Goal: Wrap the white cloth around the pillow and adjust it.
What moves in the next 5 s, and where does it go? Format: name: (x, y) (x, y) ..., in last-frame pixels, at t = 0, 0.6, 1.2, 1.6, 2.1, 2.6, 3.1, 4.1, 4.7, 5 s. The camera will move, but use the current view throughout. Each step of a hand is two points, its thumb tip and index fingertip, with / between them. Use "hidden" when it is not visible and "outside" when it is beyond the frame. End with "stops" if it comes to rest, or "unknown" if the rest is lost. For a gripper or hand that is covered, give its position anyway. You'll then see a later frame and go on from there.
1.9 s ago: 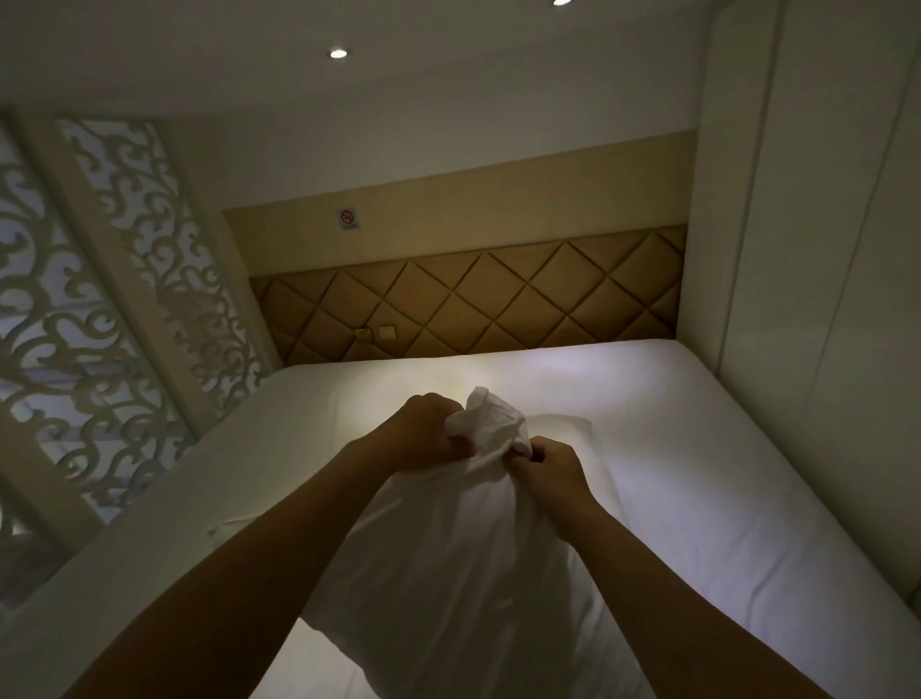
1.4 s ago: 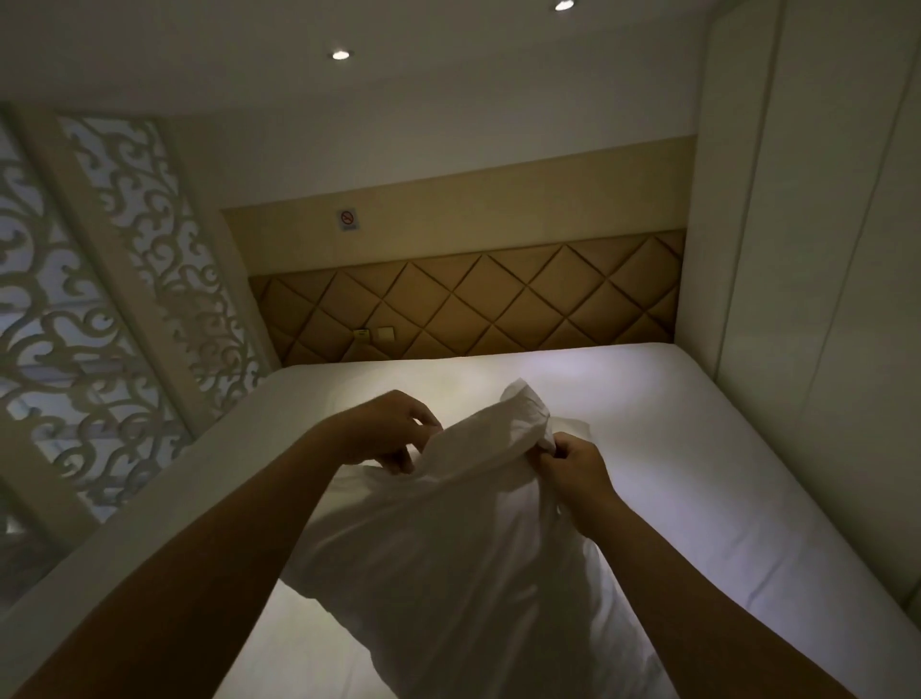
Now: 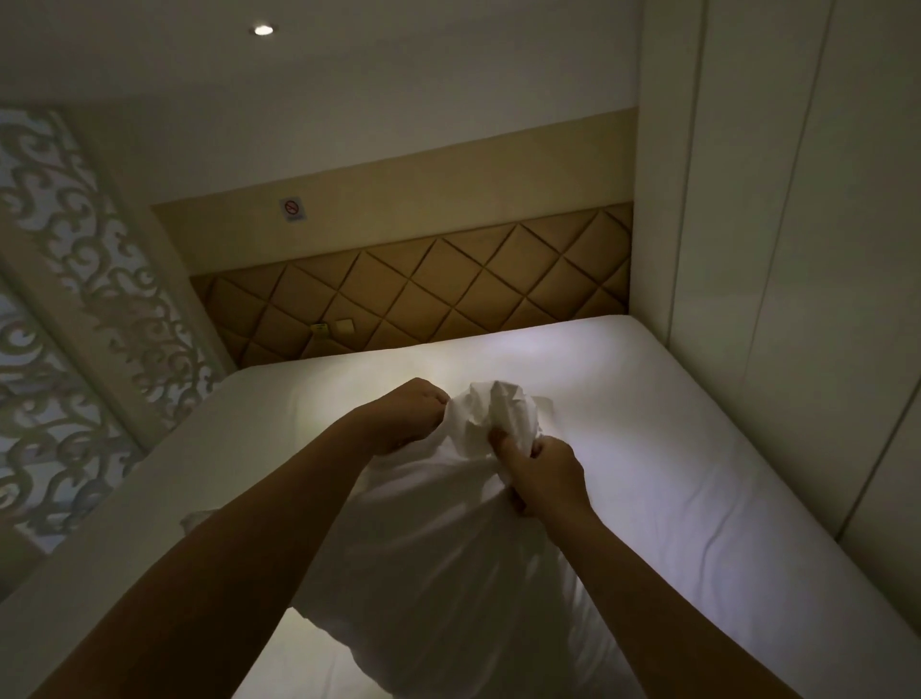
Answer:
white pillowcase: (453, 555) (459, 559) (464, 568) (473, 571) (454, 562) (446, 561) (439, 559) (450, 583) (454, 548) (431, 498)
soft off-white pillow: (453, 565) (459, 566) (464, 576) (473, 578) (454, 573) (446, 571) (440, 566) (450, 591) (454, 556) (431, 506)
left hand: (448, 417)/(454, 433) (458, 403)/(450, 421) (500, 445)/(486, 450) (506, 468)/(498, 438) (447, 448)/(443, 442) (428, 447)/(420, 451) (446, 433)/(428, 435) (484, 459)/(464, 434) (485, 369)/(464, 393) (444, 282)/(427, 326)
right hand: (494, 426)/(514, 457) (519, 456)/(516, 472) (533, 438)/(526, 454) (517, 442)/(511, 465) (512, 446)/(513, 454) (544, 483)/(556, 496) (533, 494)/(540, 483) (494, 430)/(489, 442) (516, 395)/(513, 420) (559, 445)/(559, 476)

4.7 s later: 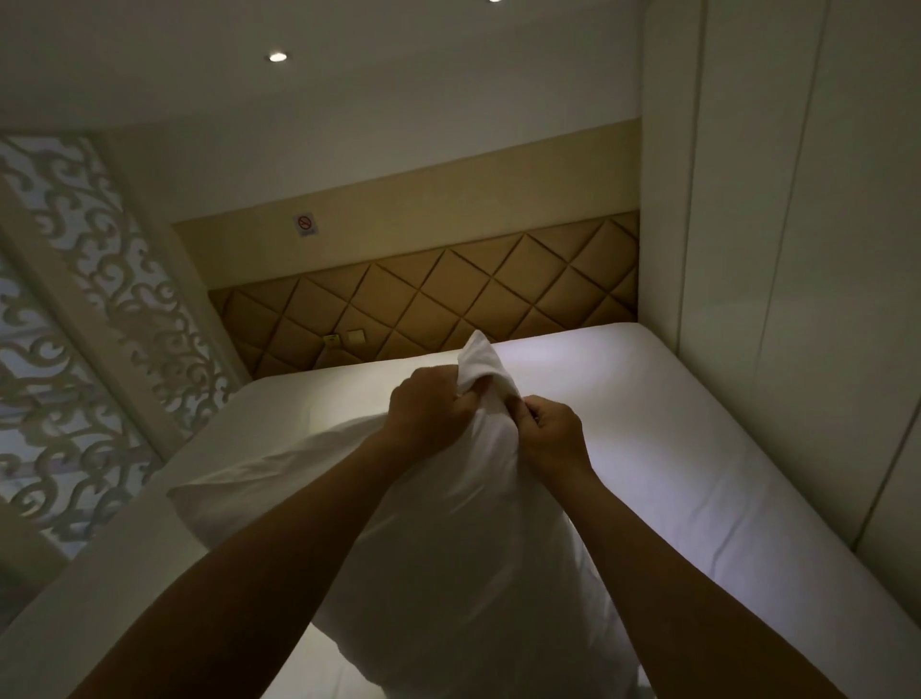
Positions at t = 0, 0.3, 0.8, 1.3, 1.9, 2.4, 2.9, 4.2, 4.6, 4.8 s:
white pillowcase: (453, 548) (432, 499) (459, 459) (450, 509) (459, 530) (463, 522) (454, 527) (363, 589) (347, 618) (355, 610)
soft off-white pillow: (453, 555) (432, 506) (459, 466) (456, 515) (469, 534) (474, 531) (469, 530) (383, 553) (364, 585) (366, 579)
left hand: (482, 374)/(463, 397) (441, 290)/(425, 333) (412, 255)/(411, 277) (359, 400)/(354, 424) (443, 530)/(423, 501) (496, 557)/(475, 522) (534, 490)/(510, 480) (357, 458)/(357, 469) (336, 439)/(338, 463) (333, 431)/(334, 457)
right hand: (514, 399)/(511, 424) (558, 448)/(559, 479) (607, 496)/(623, 516) (508, 494)/(523, 467) (472, 555)/(468, 521) (556, 499)/(573, 508) (524, 522)/(522, 526) (338, 549)/(346, 543) (327, 537)/(329, 520) (347, 520)/(340, 499)

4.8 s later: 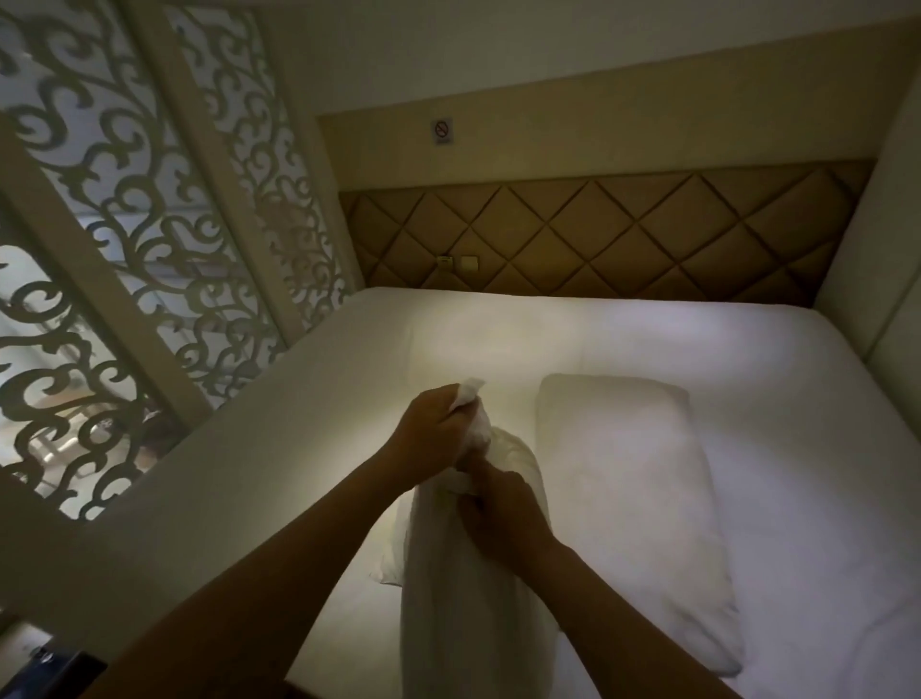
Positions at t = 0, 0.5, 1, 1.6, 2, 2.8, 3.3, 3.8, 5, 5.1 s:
white pillowcase: (468, 591) (545, 513) (570, 551) (624, 591) (653, 594) (572, 563) (541, 531) (583, 556) (703, 576) (713, 581)
soft off-white pillow: (482, 562) (580, 501) (615, 528) (654, 567) (684, 580) (566, 538) (542, 507) (577, 538) (718, 515) (731, 512)
left hand: (471, 392)/(470, 424) (632, 200)/(634, 238) (609, 363)/(610, 376) (661, 465)/(651, 443) (635, 471)/(635, 479) (511, 415)/(514, 448) (496, 358)/(496, 399) (511, 394)/(520, 421) (712, 423)/(703, 366) (721, 401)/(705, 350)
right hand: (466, 487)/(460, 461) (577, 310)/(568, 314) (567, 416)/(565, 408) (620, 472)/(616, 432) (623, 472)/(627, 434) (668, 457)/(676, 465) (643, 403)/(655, 405) (673, 530)/(683, 533) (753, 651)/(771, 648) (760, 646)/(769, 640)

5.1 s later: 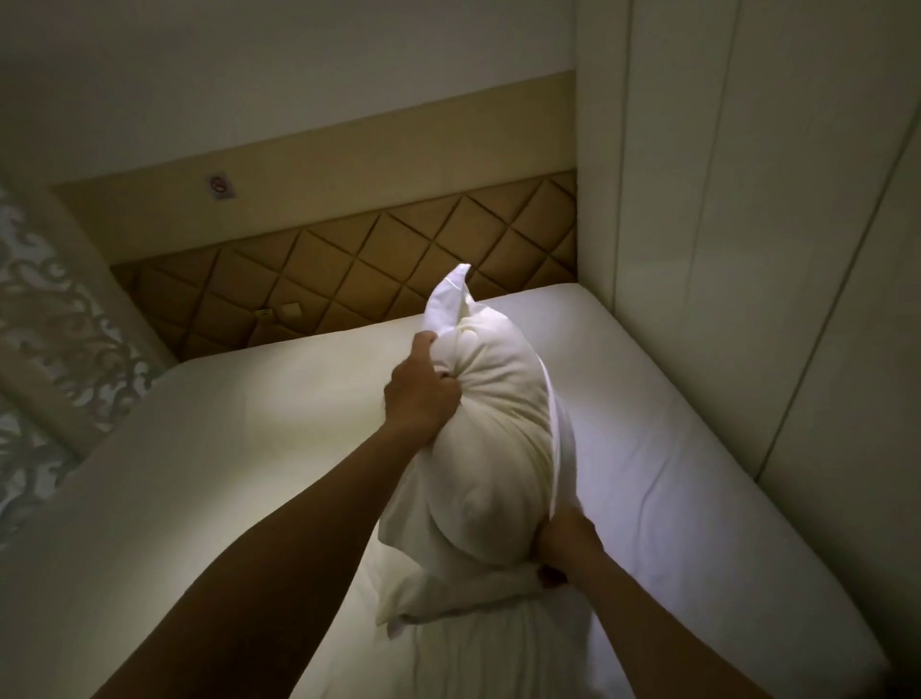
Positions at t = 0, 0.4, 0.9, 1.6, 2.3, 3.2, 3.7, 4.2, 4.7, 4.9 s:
white pillowcase: (489, 504) (493, 487) (497, 517) (539, 551) (580, 530) (639, 563) (644, 572) (643, 572) (646, 587) (632, 591)
soft off-white pillow: (489, 447) (471, 405) (469, 424) (506, 457) (547, 441) (614, 450) (610, 452) (621, 452) (617, 459) (615, 463)
left hand: (451, 366)/(433, 331) (390, 312)/(387, 307) (401, 355)/(417, 367) (460, 431)/(454, 423) (469, 433)/(472, 422) (626, 496)/(620, 500) (607, 532)/(623, 513) (593, 519)/(594, 509) (615, 540)/(606, 550) (619, 519)/(613, 524)
right hand: (538, 538)/(548, 531) (548, 416)/(548, 412) (529, 436)/(520, 425) (559, 470)/(561, 460) (557, 417)/(560, 385) (611, 407)/(619, 387) (618, 403)/(630, 384) (667, 389)/(674, 376) (654, 397)/(657, 383) (651, 400)/(657, 384)

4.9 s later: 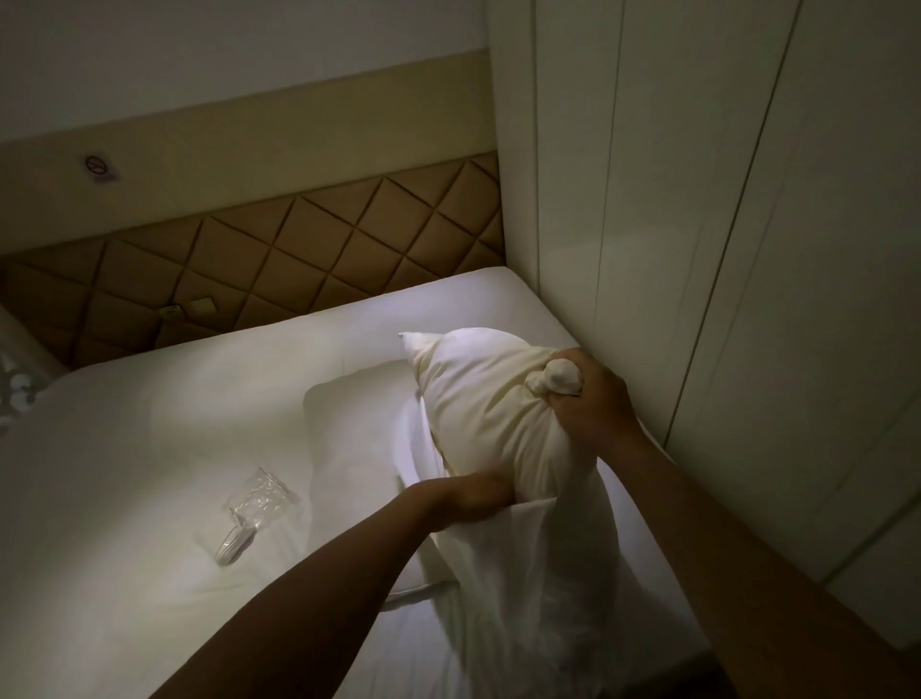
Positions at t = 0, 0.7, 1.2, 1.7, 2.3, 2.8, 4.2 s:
white pillowcase: (532, 569) (537, 596) (538, 596) (515, 577) (482, 600) (460, 607) (474, 580)
soft off-white pillow: (511, 447) (506, 458) (512, 455) (490, 441) (450, 484) (444, 467) (473, 463)
left hand: (519, 501)/(517, 505) (503, 551)/(506, 547) (511, 533)/(507, 528) (519, 473)/(513, 481) (483, 452)/(453, 468) (469, 444)/(430, 456) (421, 431)/(423, 427)
right hand: (543, 381)/(549, 365) (536, 394)/(538, 378) (550, 393)/(550, 376) (511, 450)/(511, 422) (506, 513)/(463, 492) (466, 509)/(471, 507) (509, 527)/(530, 521)

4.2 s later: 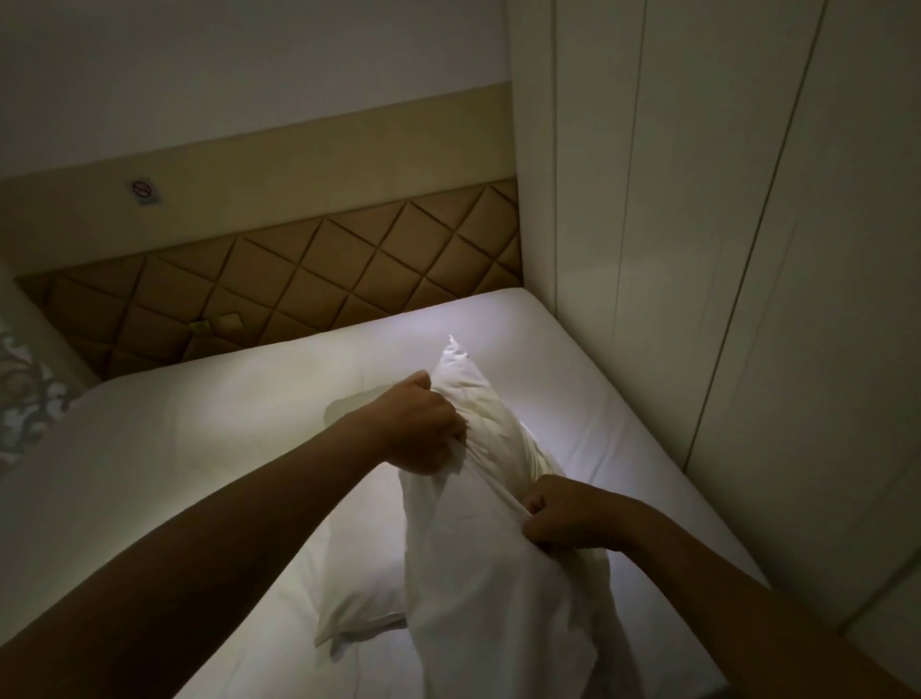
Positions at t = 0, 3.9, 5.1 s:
white pillowcase: (497, 591) (453, 506) (427, 527)
soft off-white pillow: (497, 476) (453, 519) (428, 541)
left hand: (446, 444)/(448, 440) (393, 471)/(388, 421) (333, 531)/(343, 504)
right hand: (532, 541)/(552, 534) (470, 518)/(475, 494) (462, 508)/(471, 497)

